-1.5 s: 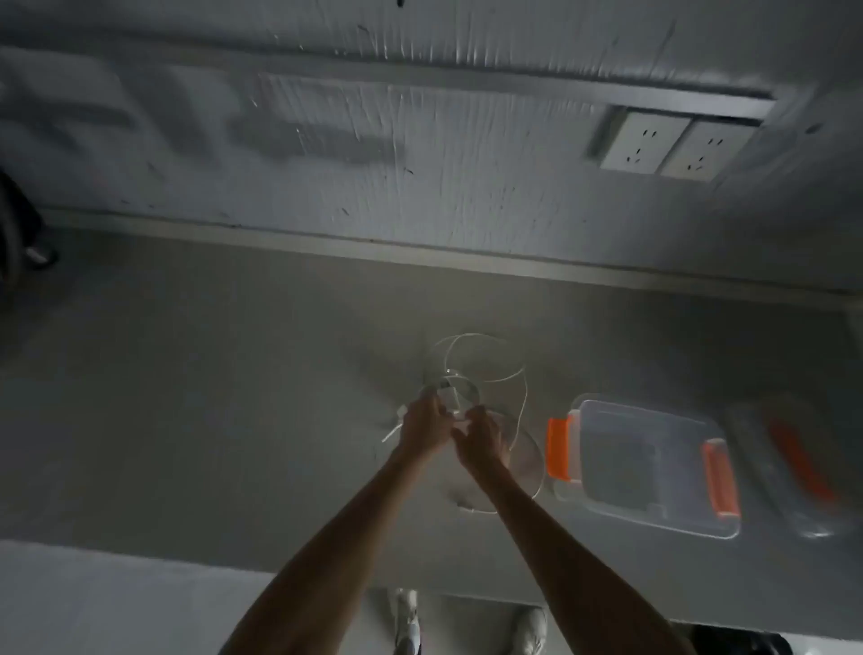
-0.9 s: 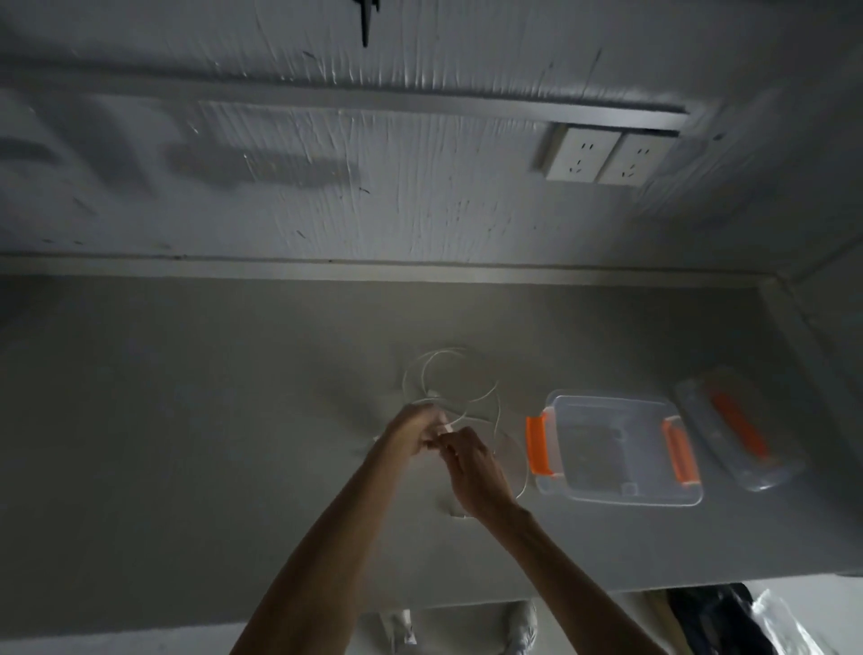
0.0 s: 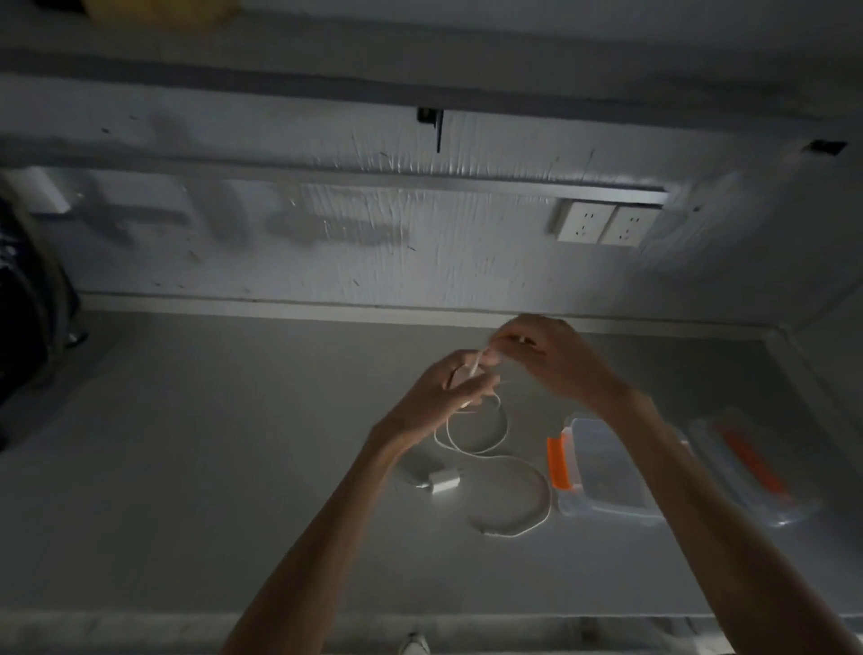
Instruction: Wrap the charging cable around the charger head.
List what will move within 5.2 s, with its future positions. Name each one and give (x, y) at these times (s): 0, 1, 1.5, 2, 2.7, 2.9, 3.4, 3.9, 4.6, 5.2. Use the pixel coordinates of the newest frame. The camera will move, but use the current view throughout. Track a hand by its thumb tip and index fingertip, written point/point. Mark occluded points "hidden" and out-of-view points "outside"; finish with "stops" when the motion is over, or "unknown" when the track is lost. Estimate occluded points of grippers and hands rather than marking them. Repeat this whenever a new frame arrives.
white charger with cable: (467, 384) (465, 361) (546, 357) (580, 263) (626, 329) (652, 334) (590, 289) (594, 332) (563, 254) (655, 349)
left hand: (489, 376)/(497, 363) (470, 354)/(479, 345) (555, 359)/(575, 348) (610, 260)/(614, 261) (609, 338)/(616, 322) (632, 331)/(637, 321) (594, 302)/(600, 286) (574, 347)/(583, 337) (554, 274)/(584, 268) (635, 357)/(651, 338)
right hand: (497, 340)/(488, 347) (529, 416)/(538, 395) (554, 354)/(538, 361) (560, 317)/(537, 331) (673, 324)/(664, 316) (679, 271)/(670, 264) (576, 330)/(564, 346) (640, 322)/(627, 324) (581, 368)/(567, 352) (679, 285)/(668, 281)

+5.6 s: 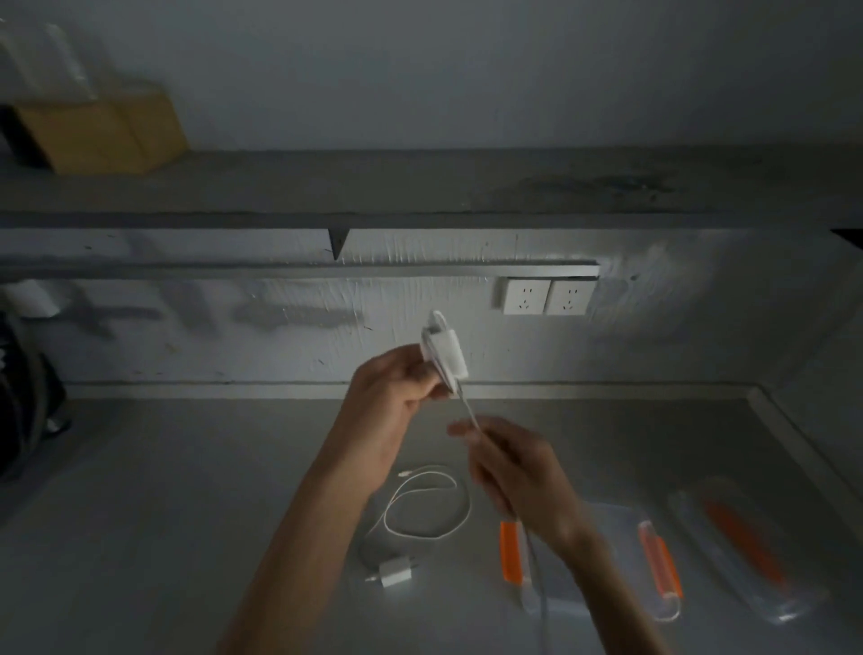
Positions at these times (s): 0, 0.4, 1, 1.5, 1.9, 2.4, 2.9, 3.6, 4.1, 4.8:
white charger with cable: (445, 354) (461, 421) (468, 376) (462, 398) (494, 414) (480, 399) (490, 413) (489, 427) (474, 433) (481, 451)
left hand: (435, 373)/(457, 364) (449, 421)/(453, 430) (467, 407)/(493, 384) (457, 418)/(470, 399) (486, 432)/(501, 414) (484, 418)/(484, 395) (496, 432)/(494, 400) (497, 446)/(493, 426) (473, 447)/(477, 426) (484, 469)/(479, 451)
right hand: (471, 430)/(453, 439) (494, 439)/(489, 439) (480, 422)/(475, 453) (504, 459)/(490, 453) (537, 402)/(549, 376) (526, 409)/(524, 394) (524, 419)/(514, 413) (533, 449)/(514, 421) (500, 455)/(490, 429) (500, 446)/(507, 393)

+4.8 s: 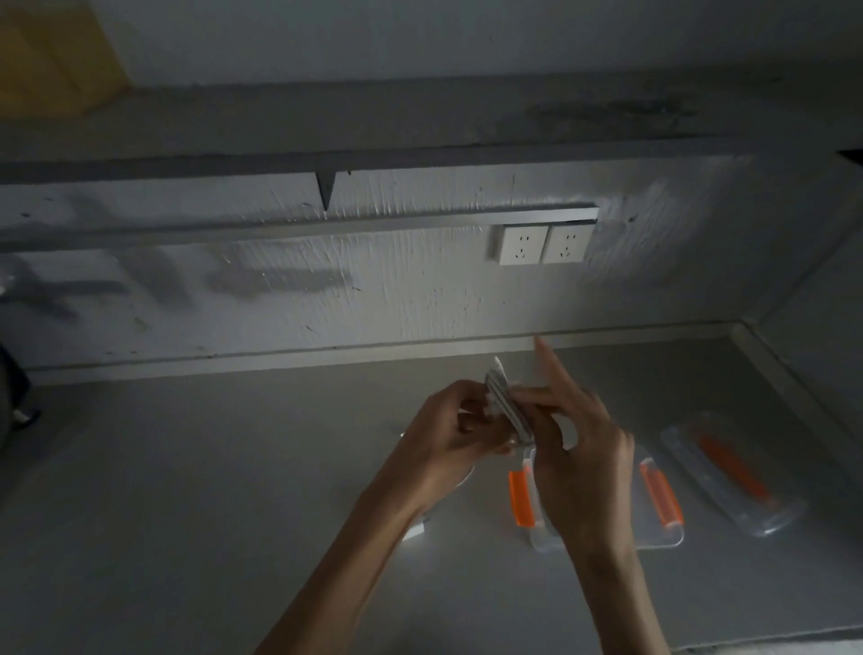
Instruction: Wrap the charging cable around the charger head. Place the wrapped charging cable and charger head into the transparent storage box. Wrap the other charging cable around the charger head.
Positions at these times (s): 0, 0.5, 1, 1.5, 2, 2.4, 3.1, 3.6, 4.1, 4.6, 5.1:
white charger with cable: (507, 406) (455, 424) (466, 463) (467, 471) (460, 456) (527, 477) (599, 450) (550, 491) stops
white charger with cable: (414, 529) (414, 529) (414, 529) (414, 529) (414, 529) (414, 529) (414, 529) (414, 529) (414, 529) (411, 521) (408, 356)
left hand: (509, 424)/(502, 407) (468, 436)/(456, 424) (462, 463)/(463, 452) (464, 465)/(456, 482) (465, 440)/(455, 453) (529, 488)/(527, 483) (577, 436)/(598, 455) (535, 502)/(522, 469) (525, 480)/(514, 487) (406, 574)/(404, 536) (405, 361)/(408, 347)
right hand: (528, 400)/(535, 344) (454, 440)/(443, 423) (457, 439)/(467, 449) (452, 444)/(463, 439) (471, 421)/(475, 426) (540, 450)/(524, 436) (596, 461)/(587, 445) (551, 501)/(562, 491) (549, 497)/(574, 478) (472, 481)/(454, 475) (426, 468)/(401, 484)

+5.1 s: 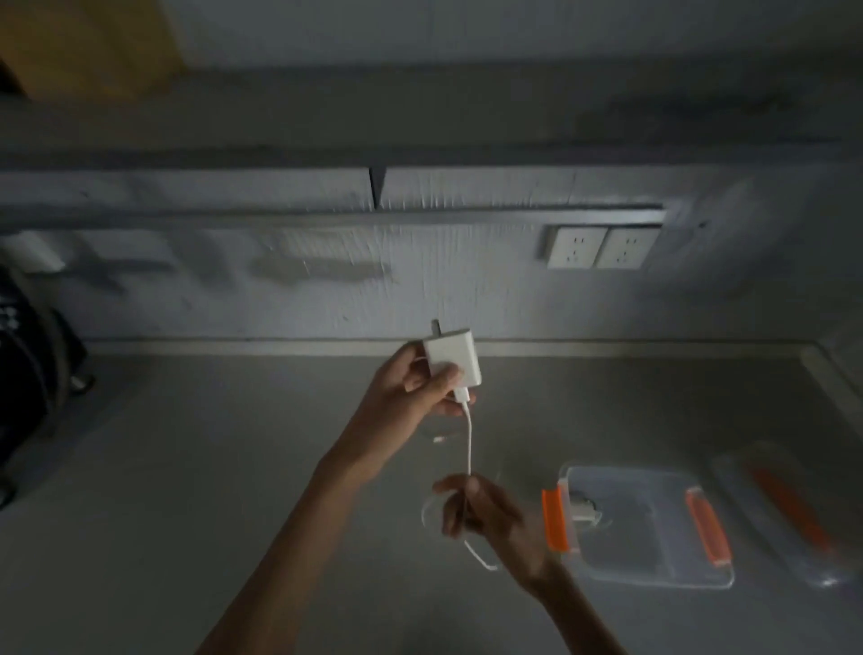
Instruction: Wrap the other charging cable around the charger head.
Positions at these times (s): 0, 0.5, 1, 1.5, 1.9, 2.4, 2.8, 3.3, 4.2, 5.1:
white charger with cable: (453, 361) outside outside outside hidden outside outside outside outside outside
left hand: (452, 369)/(456, 355) (704, 469)/(700, 410) outside outside outside (829, 338)/(816, 328) outside outside outside (832, 474)/(830, 443)
right hand: (462, 479)/(435, 491) outside outside outside outside outside outside outside outside outside

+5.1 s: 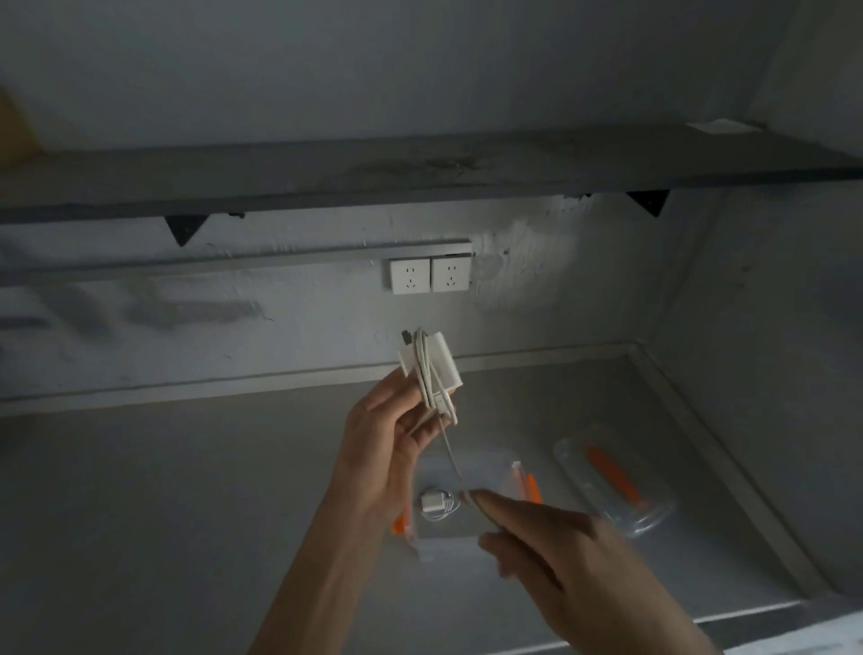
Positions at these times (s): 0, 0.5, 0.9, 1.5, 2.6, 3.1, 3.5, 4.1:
white charger with cable: (431, 367) (497, 403) (467, 379) (426, 378) (452, 491) (455, 497) (430, 509) (367, 456)
left hand: (425, 385)/(437, 370) (495, 438)/(511, 410) (456, 407)/(480, 392) (426, 385)/(434, 364) (435, 483)/(474, 439) (430, 495)/(476, 447) (444, 459)/(433, 464) (358, 413)/(376, 422)
right hand: (487, 538)/(460, 488) (581, 393)/(563, 378) (588, 402)/(584, 407) (461, 553)/(442, 543) (488, 433)/(483, 424) (471, 496)/(468, 496) (464, 502)/(459, 499) (562, 527)/(543, 523)

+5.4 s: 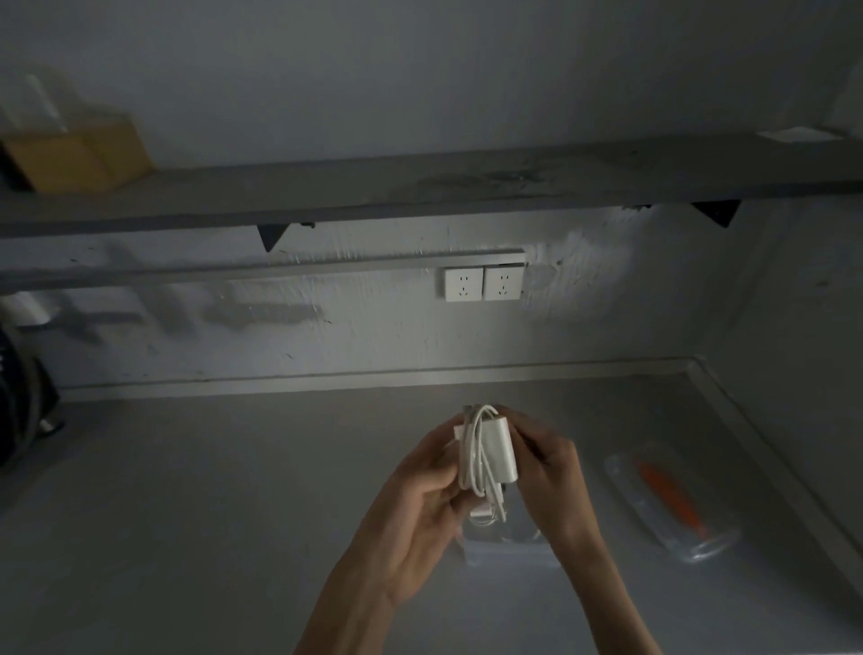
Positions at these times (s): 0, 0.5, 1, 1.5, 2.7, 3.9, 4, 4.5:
white charger with cable: (487, 454) (505, 464) (439, 388) (519, 479) (511, 420) (384, 431) (383, 439) (421, 515)
left hand: (468, 453)/(489, 423) (496, 465)/(493, 438) (429, 399)/(438, 386) (513, 480)/(536, 430) (510, 424)/(511, 392) (400, 445)/(413, 428) (400, 457)/(404, 431) (414, 515)/(434, 469)
right hand: (499, 430)/(472, 420) (515, 418)/(497, 421) (458, 542)/(444, 524) (566, 422)/(552, 420) (545, 442)/(549, 441) (389, 439)/(397, 382) (390, 433)/(385, 389) (413, 391)/(412, 390)

